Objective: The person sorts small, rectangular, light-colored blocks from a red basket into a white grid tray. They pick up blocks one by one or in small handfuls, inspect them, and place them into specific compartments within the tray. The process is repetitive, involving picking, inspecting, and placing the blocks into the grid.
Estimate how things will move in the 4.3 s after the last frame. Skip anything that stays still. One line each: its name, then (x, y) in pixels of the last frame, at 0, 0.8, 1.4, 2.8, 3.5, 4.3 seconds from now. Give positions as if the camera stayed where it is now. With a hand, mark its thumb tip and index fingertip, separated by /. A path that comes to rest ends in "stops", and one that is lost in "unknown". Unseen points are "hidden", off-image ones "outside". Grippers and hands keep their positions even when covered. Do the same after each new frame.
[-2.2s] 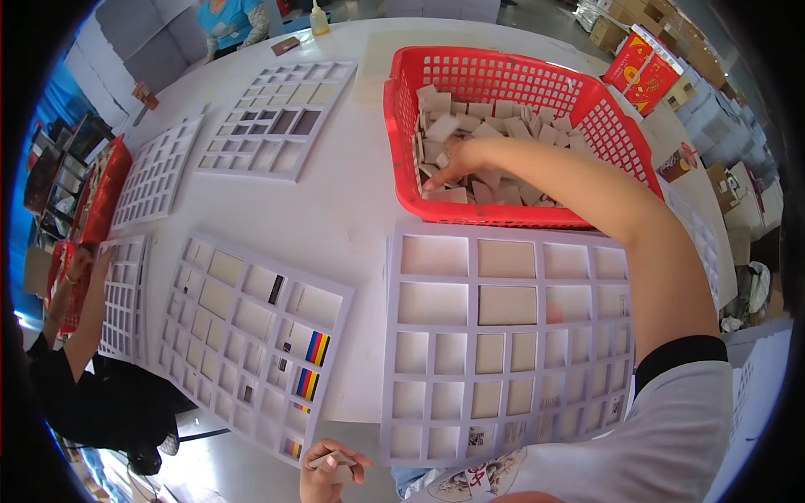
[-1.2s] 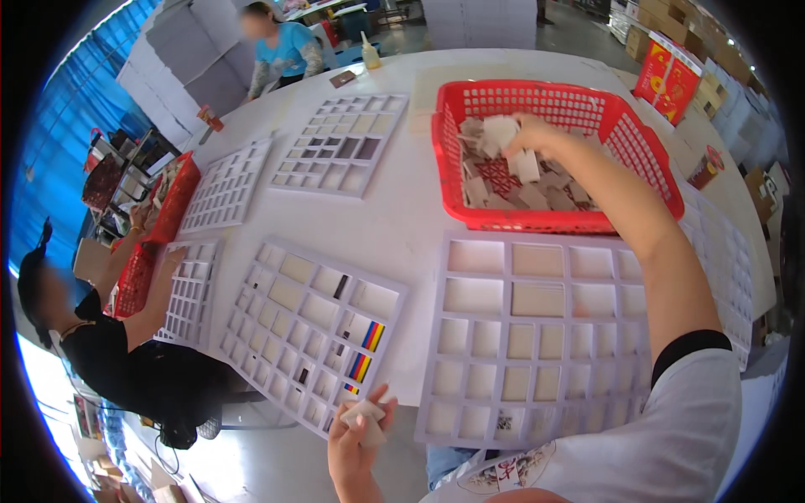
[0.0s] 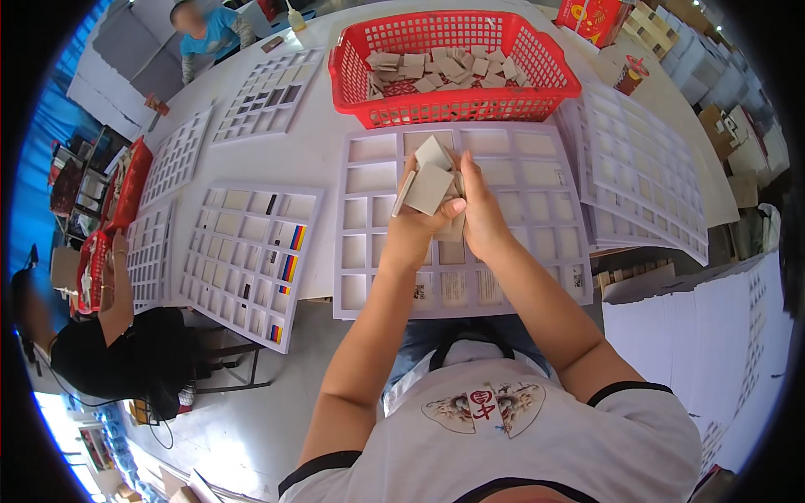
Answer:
bunch of beige blocks: (429, 189) (435, 197) (446, 206) (412, 206) (328, 278) (443, 331)
handful of beige blocks: (439, 161) (477, 167) (475, 166) hidden hidden hidden
left hand: (469, 203)/(434, 152) (469, 208)/(434, 161) (475, 218)/(459, 183) (446, 212)/(431, 182) (341, 276)/(330, 240) (457, 342)/(463, 303)
right hand: (470, 153)/(442, 157) (487, 152)/(474, 154) (484, 159)/(470, 159) (469, 240)/(457, 218) (439, 257)/(438, 251) (405, 285)/(401, 277)

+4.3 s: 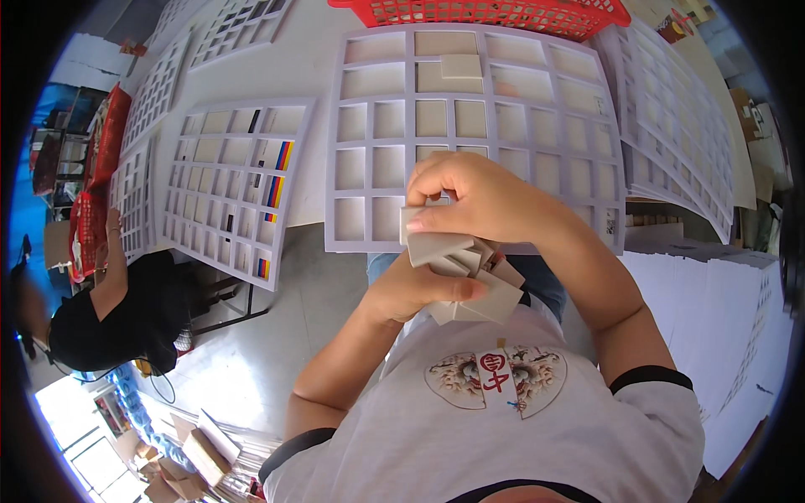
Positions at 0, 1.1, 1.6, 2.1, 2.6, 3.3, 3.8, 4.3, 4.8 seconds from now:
bunch of beige blocks: (463, 274) (422, 296) (454, 290) (460, 260) (469, 259) (491, 245) (527, 261) (510, 261) (507, 256)
beige rectangular block: (418, 224) (433, 228) (433, 212) stops
beige rectangular block: hidden hidden hidden hidden (550, 212) (563, 221) stops
beige rectangular block: hidden hidden hidden hidden hidden hidden (559, 189) (587, 213) (582, 226)
left hand: (481, 292)/(487, 240) (424, 322)/(438, 262) (460, 314)/(469, 245) (473, 272)/(460, 204) (486, 271)/(468, 204) (514, 257)/(482, 195) (548, 295)/(546, 215) (534, 285)/(519, 216) (533, 277)/(518, 213)
right hand: (418, 213)/(412, 202) (465, 254)/(451, 232) (535, 203)/(529, 185) (524, 254)/(522, 238) (569, 204)/(566, 195) (550, 264)/(550, 234) (582, 196)/(579, 188) (608, 210)/(602, 199) (579, 254)/(586, 229)

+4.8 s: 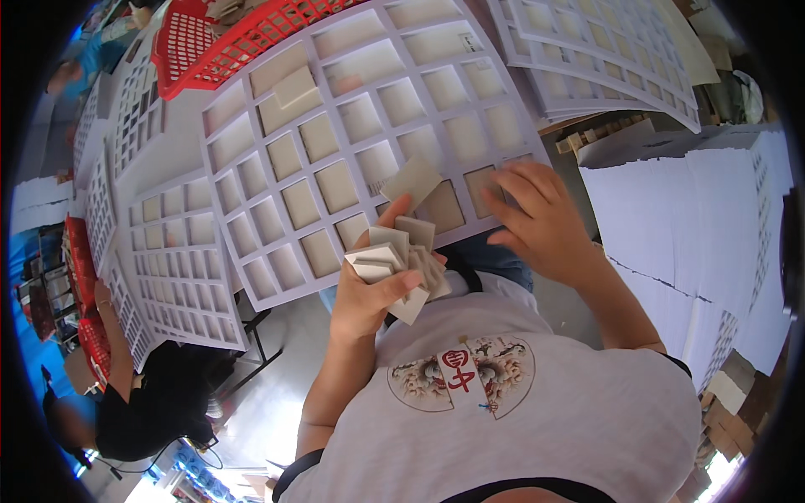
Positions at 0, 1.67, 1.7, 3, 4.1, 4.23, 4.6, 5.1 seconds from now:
bunch of beige blocks: (399, 264) (221, 361) (222, 375) (241, 374) (239, 369) (236, 378) (259, 352) (249, 339)
white grid tray: (181, 265) (181, 265) (181, 265) (274, 201) (284, 189) (262, 196) (359, 146) (343, 136)
beige rectangular block: (293, 87) (293, 87) (293, 87) hidden hidden hidden (535, 25) (345, 203)
left hand: (424, 283)/(407, 206) (208, 358)/(198, 342) (212, 364)/(204, 348) (227, 380)/(219, 339) (230, 366)/(225, 343) (234, 376)/(223, 355) (256, 354)/(246, 318) (248, 334)/(230, 297)
right hand: (491, 225)/(491, 193) (371, 216)/(349, 177) (323, 241)/(305, 207) (424, 224)/(388, 174) (325, 57)/(320, 59) (361, 50)/(348, 55) (528, 13)/(524, 19) (363, 188)/(343, 164)

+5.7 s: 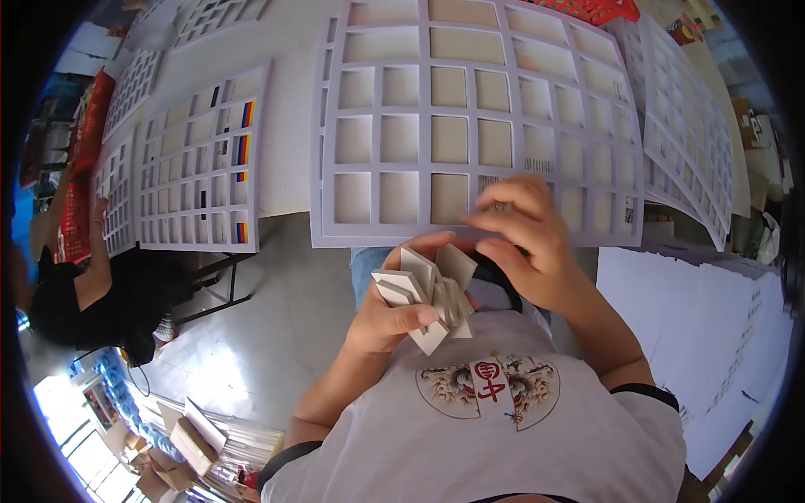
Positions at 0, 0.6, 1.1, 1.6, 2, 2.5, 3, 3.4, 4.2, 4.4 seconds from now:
bunch of beige blocks: (425, 294) (461, 284) (464, 281) (475, 285) (482, 294) (473, 289) (488, 279) (526, 279) (525, 228) (528, 230)
beige rectangular block: hidden hidden hidden (476, 268) (529, 214) (527, 206) (526, 213) (595, 190) (568, 205) (568, 205)
left hand: (434, 315)/(444, 232) (482, 309)/(487, 260) (484, 303)/(490, 253) (503, 311)/(503, 261) (512, 296)/(510, 257) (499, 296)/(499, 243) (509, 297)/(514, 230) (533, 298)/(547, 235) (524, 213)/(515, 181) (541, 226)/(527, 189)
right hand: (478, 246)/(477, 224) (516, 181)/(510, 168) (507, 206)/(501, 185) (507, 270)/(509, 255) (562, 218)/(563, 213) (560, 188)/(559, 182) (556, 210)/(547, 196) (611, 191)/(602, 168) (562, 240)/(561, 221) (570, 221)/(573, 211)

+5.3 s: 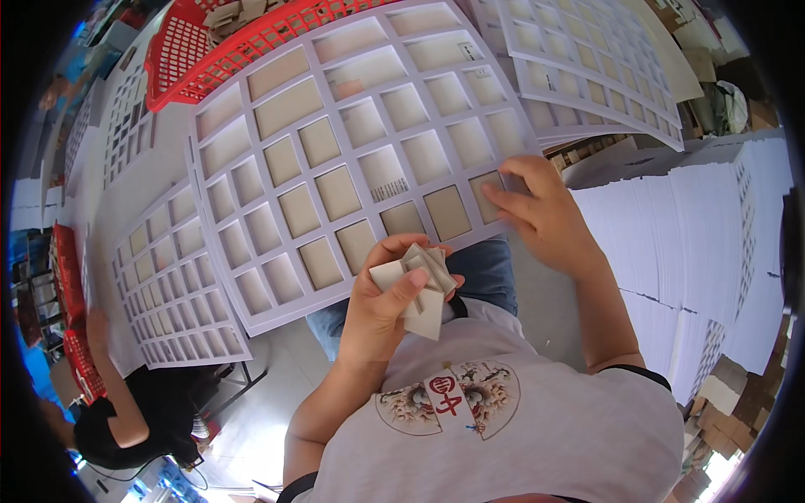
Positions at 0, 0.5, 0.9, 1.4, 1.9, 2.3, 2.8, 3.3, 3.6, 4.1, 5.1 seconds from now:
bunch of beige blocks: (414, 287) (405, 290) (419, 313) (449, 316) (441, 294) (446, 295) (211, 352) (223, 381) (221, 411) (221, 417) (273, 341)
white grid tray: (172, 287) (172, 287) (172, 287) (172, 287) (172, 287) (172, 287) (172, 287) (172, 287) (168, 293) (308, 179) (341, 168)
beige rectangular block: hidden hidden hidden (537, 169) (521, 182) (525, 179) (523, 192) (520, 211) (520, 211) hidden hidden
left hand: (423, 269)/(423, 239) (424, 299)/(402, 230) (443, 331)/(435, 271) (466, 341)/(477, 297) (460, 316)/(462, 265) (466, 312)/(469, 264) (220, 356)/(201, 334) (219, 379)/(208, 360) (218, 410)/(200, 389) (220, 427)/(193, 384) (282, 346)/(267, 313)
right hand: (509, 209)/(492, 186) (458, 250)/(448, 230) (449, 267)/(436, 267) (558, 153)/(551, 151) (536, 207)/(531, 183) (528, 220)/(517, 183) (464, 238)/(433, 177) (240, 366)/(256, 347) (184, 326)/(185, 308) (510, 194)/(484, 141) (316, 274)/(302, 254)

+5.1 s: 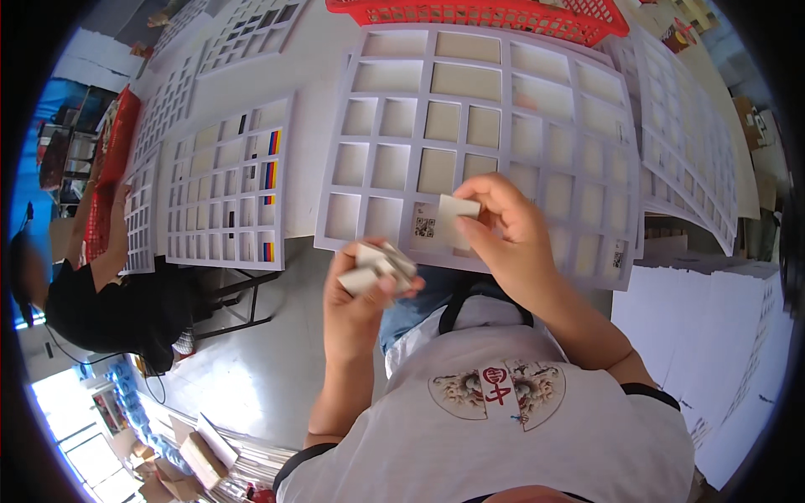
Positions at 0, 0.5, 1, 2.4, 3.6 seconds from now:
bunch of beige blocks: (380, 270) (423, 290) (419, 306) (477, 300) (499, 268)
beige rectangular block: (457, 219) (430, 226) stops
beige rectangular block: hidden hidden (440, 272) (482, 231) (482, 231)
left hand: (391, 278)/(382, 242) (436, 295)/(435, 260) (430, 320)/(432, 285) (485, 311)/(490, 280) (504, 282)/(502, 243)
right hand: (462, 223)/(458, 200) (442, 230)/(440, 219) (455, 262)/(454, 252) (544, 228)/(536, 219) (569, 250)/(564, 238)

